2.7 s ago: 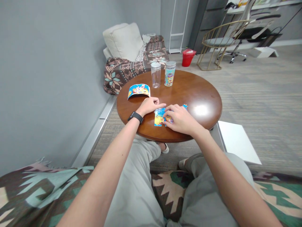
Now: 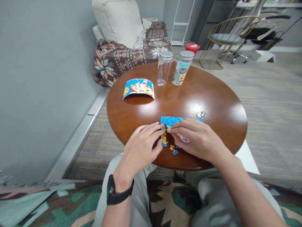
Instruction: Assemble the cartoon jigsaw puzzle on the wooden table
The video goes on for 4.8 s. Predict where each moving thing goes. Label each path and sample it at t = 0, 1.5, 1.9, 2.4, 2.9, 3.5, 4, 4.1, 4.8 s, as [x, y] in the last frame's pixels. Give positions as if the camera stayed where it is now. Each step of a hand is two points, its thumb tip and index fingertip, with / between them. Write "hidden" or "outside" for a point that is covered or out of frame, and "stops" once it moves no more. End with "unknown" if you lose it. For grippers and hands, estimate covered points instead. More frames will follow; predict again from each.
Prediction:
yellow puzzle piece: hidden hidden hidden hidden hidden [170, 129] [193, 111] [196, 108] [196, 114]
right hand: [174, 133]/[170, 137] [172, 132]/[170, 135] [173, 130]/[170, 132] [174, 128]/[171, 130] [174, 125]/[171, 127] [175, 125]/[170, 123] [195, 112]/[189, 111] [199, 111]/[193, 111] [180, 132]/[171, 131]

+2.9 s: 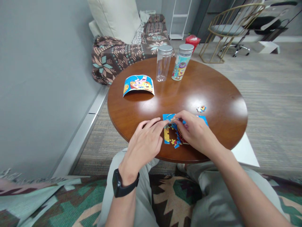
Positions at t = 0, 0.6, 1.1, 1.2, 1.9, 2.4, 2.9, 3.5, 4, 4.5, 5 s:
yellow puzzle piece: hidden [170, 123] [192, 105] [196, 103] [195, 108] stops
left hand: [157, 134]/[170, 122] [158, 134]/[169, 122] [158, 135]/[170, 127] [157, 135]/[170, 127] [157, 135]/[171, 125] [157, 135]/[171, 125] [157, 135]/[171, 125] [157, 135]/[171, 125] [158, 135]/[171, 125] [158, 134]/[170, 125] [157, 131]/[166, 128]
right hand: [174, 120]/[172, 122] [175, 120]/[170, 118] [195, 106]/[189, 105] [199, 106]/[193, 105] [180, 127]/[171, 126] [181, 128]/[170, 124] [184, 128]/[171, 123] [185, 129]/[171, 126] [187, 130]/[171, 127] [186, 129]/[169, 123] [174, 151]/[170, 147]

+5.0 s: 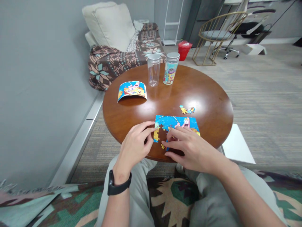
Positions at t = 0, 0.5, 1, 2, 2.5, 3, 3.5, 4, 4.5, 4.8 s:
yellow puzzle piece: [184, 110] [184, 110] [184, 110] [182, 108] [166, 124] [161, 127] [165, 123] [161, 128] stops
yellow and red puzzle piece: [163, 146] [169, 138] hidden hidden hidden hidden hidden hidden hidden hidden
right hand: [166, 152]/[162, 148] [173, 133]/[172, 136] [186, 111]/[184, 108] [184, 107]/[180, 107] [169, 123]/[166, 125] [165, 124]/[160, 126] [166, 121]/[163, 123] [165, 127]/[162, 127] stops

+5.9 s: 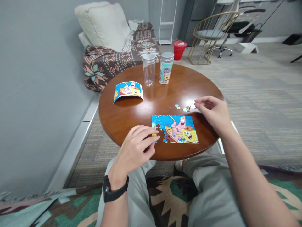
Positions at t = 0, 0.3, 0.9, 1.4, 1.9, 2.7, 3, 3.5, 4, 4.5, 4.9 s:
blue patterned puzzle piece: hidden [186, 110] [186, 110] [186, 110] [186, 110] [186, 110] [186, 110] [186, 110] [185, 109] [184, 108] [182, 99]
left hand: [153, 140]/[162, 139] [162, 146]/[165, 148] [165, 146]/[166, 146] [167, 143]/[167, 146] [169, 144]/[170, 146] [167, 146]/[170, 146] [167, 145]/[169, 145] [166, 144]/[170, 144] [165, 143]/[170, 141] [155, 134]/[157, 129] [154, 134]/[156, 128]
right hand: [194, 104]/[194, 103] [193, 106]/[192, 105] [170, 137]/[170, 142] [174, 129]/[169, 134] [173, 128]/[171, 135] [173, 129]/[171, 135] [173, 129]/[170, 135] [172, 129]/[171, 136] [182, 116]/[175, 119] [187, 107]/[188, 108] [193, 96]/[192, 97]

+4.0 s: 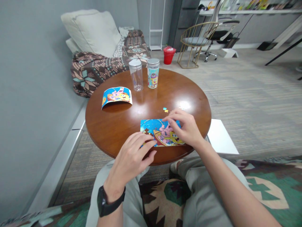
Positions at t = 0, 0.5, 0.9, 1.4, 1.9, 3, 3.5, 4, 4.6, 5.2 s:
yellow and red puzzle piece: hidden hidden [188, 112] [188, 112] [188, 112] [188, 112] [188, 112] [188, 112] [188, 112] [193, 118]
blue patterned puzzle piece: [172, 112] [172, 111] [170, 102] [172, 105] [156, 130] [152, 143] [154, 144] stops
left hand: [153, 147]/[158, 144] [143, 139]/[146, 133] [143, 138]/[145, 132] [142, 138]/[145, 132] [138, 136]/[143, 135] [149, 141]/[153, 141] [151, 147]/[154, 147] [153, 151]/[155, 150] [140, 147]/[151, 143] [141, 140]/[147, 133]
right hand: [168, 119]/[163, 123] [174, 110]/[176, 111] [179, 99]/[179, 100] [170, 104]/[170, 104] [154, 131]/[158, 130] [162, 119]/[162, 121] [163, 119]/[162, 121] [163, 119]/[162, 121] [195, 113]/[190, 109] [185, 118]/[184, 117]

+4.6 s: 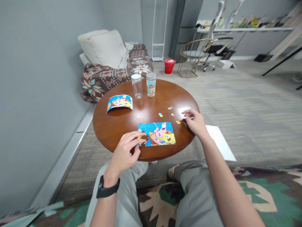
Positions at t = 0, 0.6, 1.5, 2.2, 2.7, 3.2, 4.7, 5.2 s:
yellow and red puzzle piece: [178, 122] [180, 121] [172, 115] [141, 141] [143, 143] stops
left hand: [138, 145]/[147, 142] [139, 139]/[144, 134] [136, 137]/[142, 133] [133, 147]/[143, 149] stops
right hand: [187, 118]/[183, 114] [178, 122]/[178, 122] [175, 116]/[174, 116] [147, 139]/[144, 142] [146, 141]/[145, 144] [149, 136]/[144, 139] [147, 146]/[143, 149] [147, 148]/[146, 151]

